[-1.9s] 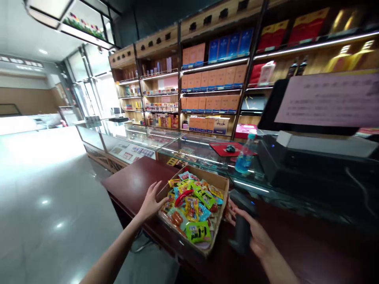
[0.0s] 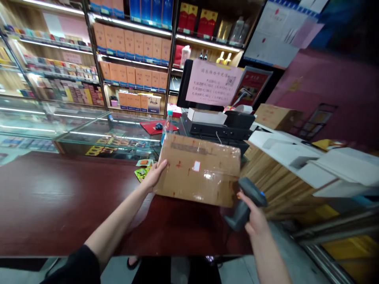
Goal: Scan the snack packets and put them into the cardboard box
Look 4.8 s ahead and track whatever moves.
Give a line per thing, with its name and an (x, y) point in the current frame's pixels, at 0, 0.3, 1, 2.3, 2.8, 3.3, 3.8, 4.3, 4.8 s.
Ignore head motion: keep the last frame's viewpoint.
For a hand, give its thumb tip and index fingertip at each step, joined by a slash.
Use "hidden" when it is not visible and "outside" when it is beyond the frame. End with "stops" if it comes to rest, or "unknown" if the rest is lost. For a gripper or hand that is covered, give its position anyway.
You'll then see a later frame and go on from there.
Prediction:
gray handheld barcode scanner: (246, 202) (257, 200) (273, 237) (280, 268) (263, 255) (252, 218) (203, 173) (215, 189) (221, 199)
shallow cardboard box: (198, 171) (200, 162) (68, 170) (126, 198) stops
left hand: (165, 164)/(167, 164) (160, 150)/(167, 155) (52, 232)/(60, 219) (174, 206)/(176, 185) unknown
right hand: (240, 197)/(242, 194) (251, 193)/(254, 190) (262, 223)/(256, 211) (264, 250)/(255, 235) (250, 242)/(243, 234) (232, 212)/(227, 202) (268, 133)/(271, 122) (206, 196)/(202, 187) (213, 198)/(211, 203)

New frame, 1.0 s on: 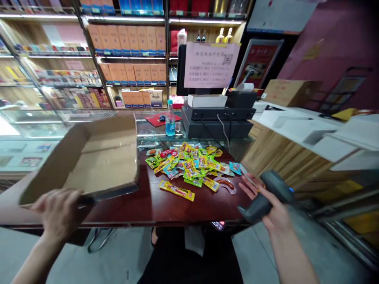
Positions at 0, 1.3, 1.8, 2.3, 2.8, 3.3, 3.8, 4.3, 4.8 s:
gray handheld barcode scanner: (268, 196) (274, 219) (258, 209) (243, 177) (202, 150) (213, 161) (221, 171) (215, 168) (208, 164)
shallow cardboard box: (92, 160) (139, 173) stops
yellow snack packet: hidden (201, 169) (201, 169) (201, 169) (201, 170) (200, 170) (200, 171) (189, 148) (191, 148)
left hand: (90, 202)/(93, 193) (177, 174)/(178, 160) unknown
right hand: (258, 185)/(254, 177) (260, 207)/(254, 198) (246, 201)/(241, 196) (226, 174)/(223, 169) (241, 97)/(244, 88) (204, 166)/(202, 161) (213, 170)/(213, 175) (205, 171)/(207, 176) (200, 169)/(202, 170)

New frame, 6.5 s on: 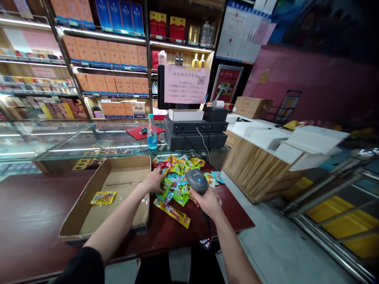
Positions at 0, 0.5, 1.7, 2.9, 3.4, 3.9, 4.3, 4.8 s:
gray handheld barcode scanner: (197, 183) (188, 186) (190, 184) (204, 183) (200, 185) (193, 188) (193, 187) (188, 185)
green snack packet: (165, 188) (168, 168) (144, 155) (117, 175) stops
blue snack packet: hidden hidden hidden (185, 178) (178, 171) (176, 165) (176, 164) (120, 163)
left hand: (163, 193)/(166, 177) (171, 171)/(169, 165) (142, 159)/(138, 157) (184, 181)/(182, 176) (181, 174)/(179, 172) (178, 164)/(175, 164) (178, 163)/(175, 163) (123, 161)/(121, 159)
right hand: (190, 188)/(192, 193) (182, 192)/(183, 189) (182, 190)/(185, 196) (196, 189)/(197, 192) (192, 191)/(195, 194) (187, 194)/(190, 198) (187, 193)/(190, 197) (180, 192)/(185, 195)

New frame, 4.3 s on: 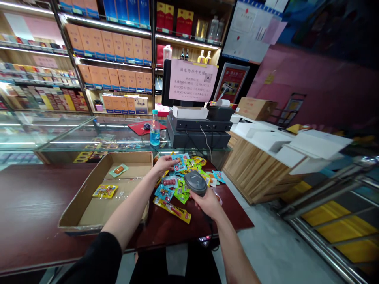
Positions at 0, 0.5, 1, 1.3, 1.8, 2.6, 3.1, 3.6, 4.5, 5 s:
gray handheld barcode scanner: (196, 185) (190, 183) (198, 183) (203, 184) (202, 185) (186, 185) (187, 185) (187, 183) (197, 187) (192, 186)
blue snack packet: (179, 162) (123, 158) (116, 180) stops
green snack packet: hidden hidden hidden hidden (180, 162) (172, 160) (171, 159) (121, 173) (105, 187) (105, 187)
blue snack packet: hidden hidden hidden hidden hidden hidden hidden (169, 183) (173, 182) (174, 170)
left hand: (182, 162)/(178, 161) (127, 156)/(125, 154) (168, 163)/(166, 162) (182, 165)/(182, 160) (178, 171)/(178, 165) (173, 165)/(169, 163) (172, 163)/(167, 162) (125, 162)/(121, 158) (173, 182)/(173, 178) (176, 172)/(173, 172)
right hand: (189, 192)/(193, 195) (183, 190)/(187, 193) (191, 189)/(195, 193) (196, 190)/(198, 192) (194, 191)/(197, 195) (180, 192)/(181, 191) (181, 192)/(181, 191) (180, 190)/(184, 194) (191, 193)/(193, 195) (187, 193)/(188, 193)

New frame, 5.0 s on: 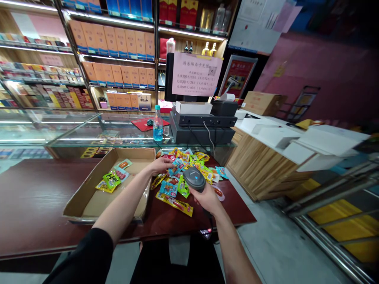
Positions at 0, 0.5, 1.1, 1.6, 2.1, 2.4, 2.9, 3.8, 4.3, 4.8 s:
gray handheld barcode scanner: (194, 181) (195, 181) (188, 179) (202, 180) (208, 181) (207, 180) (204, 181) (198, 184) (197, 178) (190, 178)
blue snack packet: (176, 165) (177, 165) (125, 164) (122, 187) stops
green snack packet: hidden hidden hidden hidden (190, 181) (191, 181) (185, 168) (184, 164) (169, 146) (135, 169)
left hand: (178, 167)/(176, 167) (179, 168)/(175, 168) (131, 153)/(128, 154) (178, 168)/(175, 166) (188, 177)/(187, 173) (193, 181)/(192, 171) (185, 171)/(182, 168) (182, 163)/(178, 162) (167, 148)/(164, 146) unknown
right hand: (189, 187)/(190, 187) (188, 188)/(190, 188) (181, 186)/(185, 190) (194, 186)/(198, 191) (201, 187)/(204, 191) (200, 186)/(202, 190) (197, 187)/(199, 190) (193, 190)/(194, 191) (189, 185)/(193, 187) (183, 184)/(187, 186)

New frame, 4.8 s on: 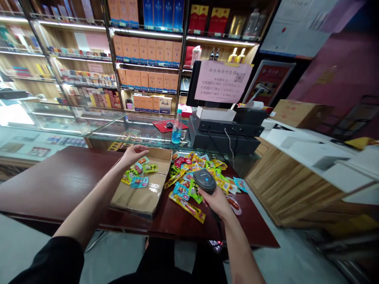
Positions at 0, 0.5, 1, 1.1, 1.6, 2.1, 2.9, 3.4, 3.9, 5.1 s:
gray handheld barcode scanner: (205, 183) (216, 185) (214, 188) (214, 188) (214, 189) (212, 189) (214, 184) (215, 184) (227, 190) (212, 189)
green snack packet: hidden hidden (195, 185) (194, 183) (198, 170) (199, 170) (165, 153) (147, 164) (129, 175) (129, 175)
blue snack packet: hidden hidden hidden hidden hidden hidden (192, 180) (192, 180) (195, 182) (196, 173)
right hand: (198, 188)/(201, 191) (207, 191)/(209, 194) (208, 192)/(209, 196) (207, 192)/(209, 196) (206, 194)/(209, 196) (206, 194)/(208, 197) (204, 189)/(208, 193) (205, 188)/(208, 193) (216, 195)/(217, 198) (205, 194)/(207, 196)

